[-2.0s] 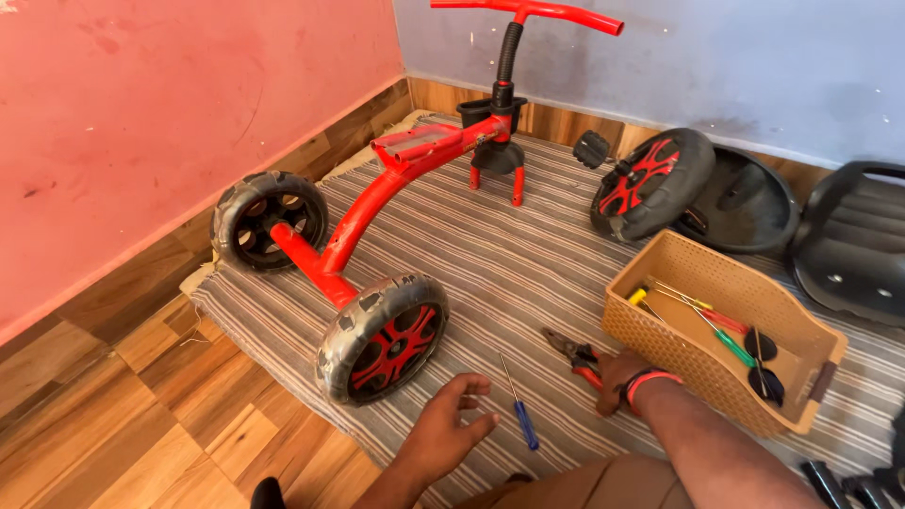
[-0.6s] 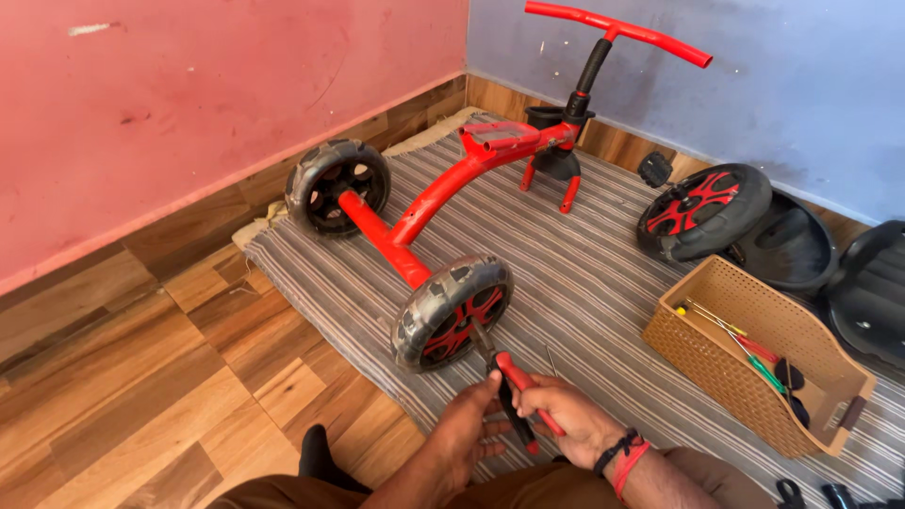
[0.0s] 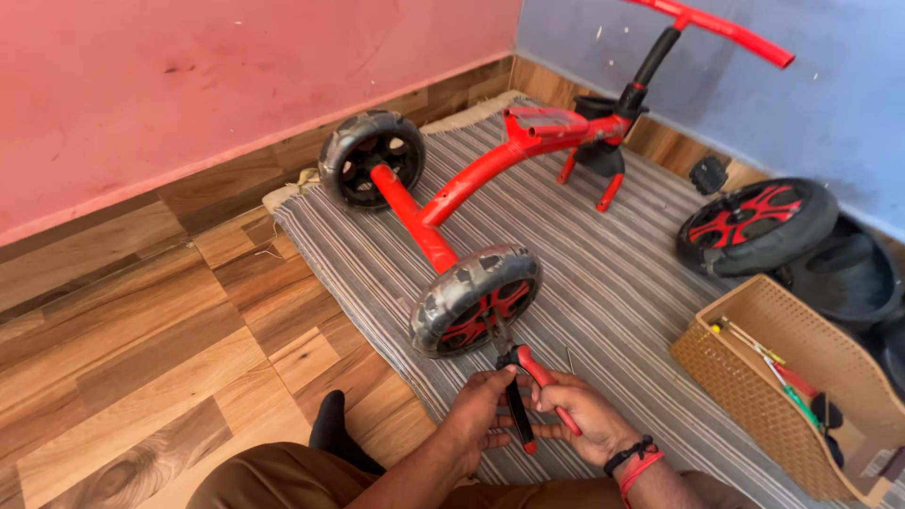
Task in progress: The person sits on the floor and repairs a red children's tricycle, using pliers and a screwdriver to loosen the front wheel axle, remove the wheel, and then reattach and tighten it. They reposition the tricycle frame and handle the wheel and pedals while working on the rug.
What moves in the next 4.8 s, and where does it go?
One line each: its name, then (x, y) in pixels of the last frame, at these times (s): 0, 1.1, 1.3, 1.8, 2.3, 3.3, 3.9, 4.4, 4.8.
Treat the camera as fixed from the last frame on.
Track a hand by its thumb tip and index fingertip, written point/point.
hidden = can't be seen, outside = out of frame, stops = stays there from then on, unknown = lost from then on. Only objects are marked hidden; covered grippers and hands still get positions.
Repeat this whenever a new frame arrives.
left hand: (511, 365)/(515, 384) (513, 388)/(514, 383) (513, 386)/(510, 381) (514, 386)/(514, 382) (514, 386)/(517, 383) (515, 362)/(523, 376) (509, 369)/(505, 364) (503, 368)/(511, 368) (500, 358)/(528, 369)
right hand: (540, 401)/(535, 395) (555, 399)/(542, 389) (553, 397)/(541, 389) (556, 398)/(544, 391) (528, 388)/(544, 359) (540, 411)/(517, 367) (542, 422)/(525, 378) (534, 400)/(506, 381) (528, 404)/(502, 393)

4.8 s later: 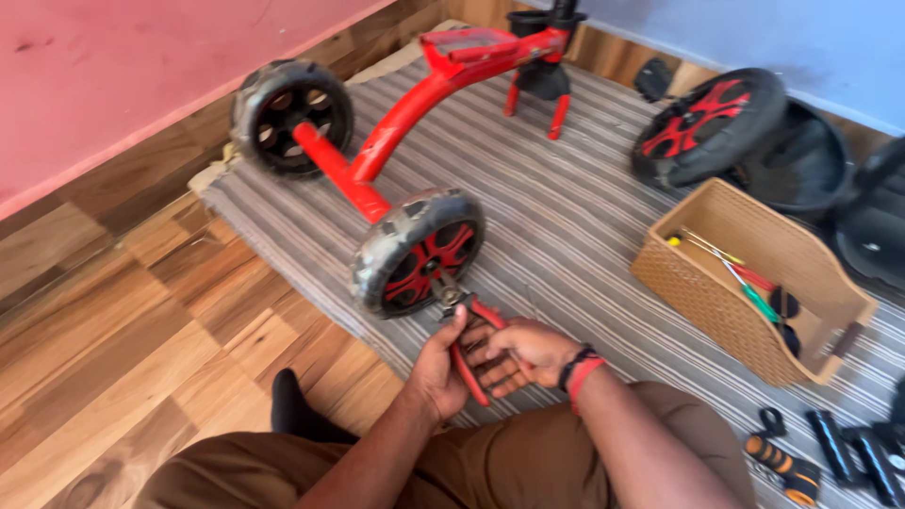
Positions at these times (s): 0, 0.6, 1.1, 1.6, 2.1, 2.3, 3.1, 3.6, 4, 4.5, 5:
left hand: (457, 309)/(490, 315) (455, 309)/(478, 305) (459, 312)/(477, 325) (459, 311)/(475, 318) (485, 344)/(488, 338) (481, 340)/(485, 344) (484, 331)/(484, 329) (485, 331)/(487, 331) (483, 333)/(485, 328) (483, 333)/(488, 322) (478, 304)/(499, 328)
right hand: (492, 350)/(468, 343) (493, 337)/(493, 322) (501, 338)/(489, 327) (497, 336)/(493, 309) (492, 322)/(496, 321) (499, 311)/(499, 313) (498, 300)/(496, 303) (496, 302)/(489, 307) (496, 304)/(493, 302) (485, 371)/(505, 288) (485, 351)/(476, 332)

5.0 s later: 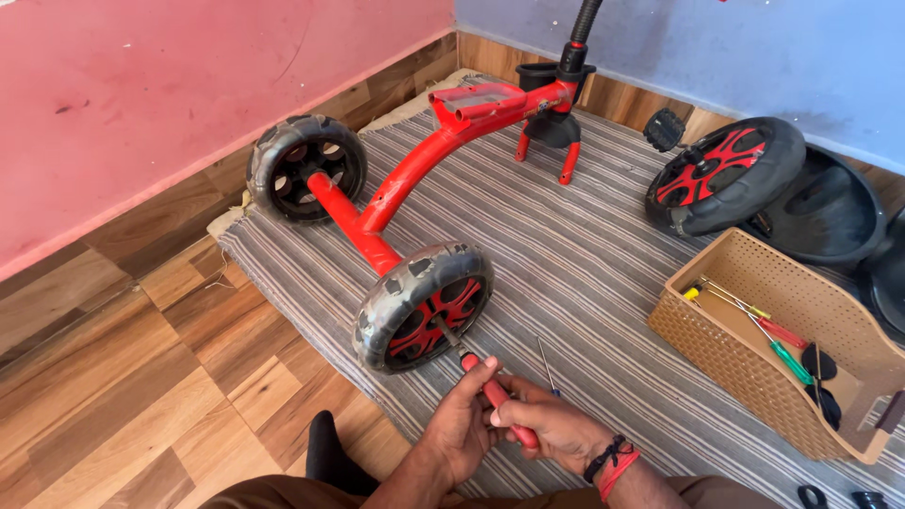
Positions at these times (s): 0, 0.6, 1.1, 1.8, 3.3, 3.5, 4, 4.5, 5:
left hand: (488, 363)/(510, 387) (492, 363)/(502, 382) (491, 385)/(507, 383) (489, 392)/(502, 374) (493, 389)/(493, 366) (489, 384)/(493, 370) (486, 361)/(506, 372) (490, 353)/(512, 372) (489, 366)/(498, 359)
right hand: (495, 414)/(485, 390) (508, 408)/(496, 400) (512, 400)/(490, 396) (510, 394)/(488, 382) (505, 458)/(528, 348) (505, 449)/(528, 356) (514, 428)/(497, 412) (518, 373)/(493, 386) (523, 371)/(510, 387)

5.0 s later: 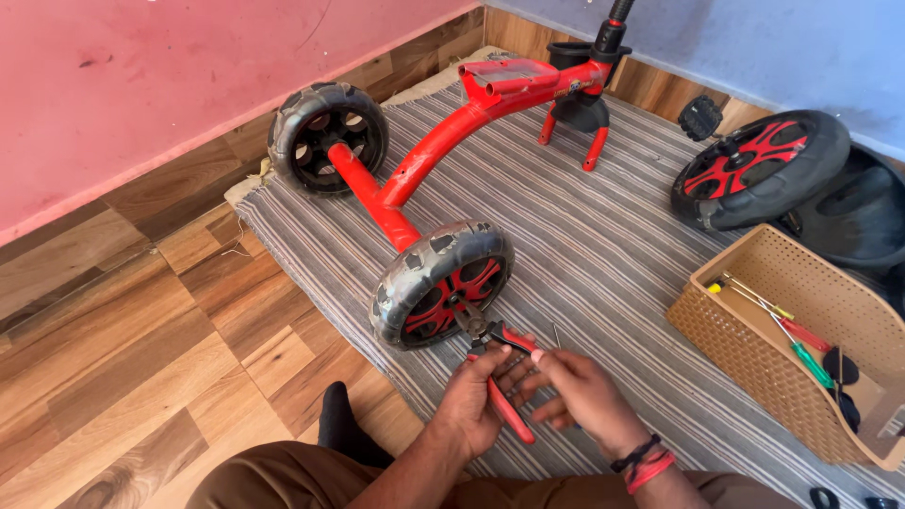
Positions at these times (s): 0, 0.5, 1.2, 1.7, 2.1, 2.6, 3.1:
left hand: (505, 347)/(514, 341) (505, 377)/(519, 357) (500, 360)/(508, 345) (503, 389)/(517, 351) (502, 387)/(521, 351) (503, 388)/(519, 353) (503, 381)/(513, 352)
right hand: (539, 354)/(523, 369) (545, 371)/(544, 360) (509, 415)/(523, 358) (499, 435)/(529, 344) (502, 439)/(536, 342) (504, 435)/(534, 341) (512, 434)/(540, 343)

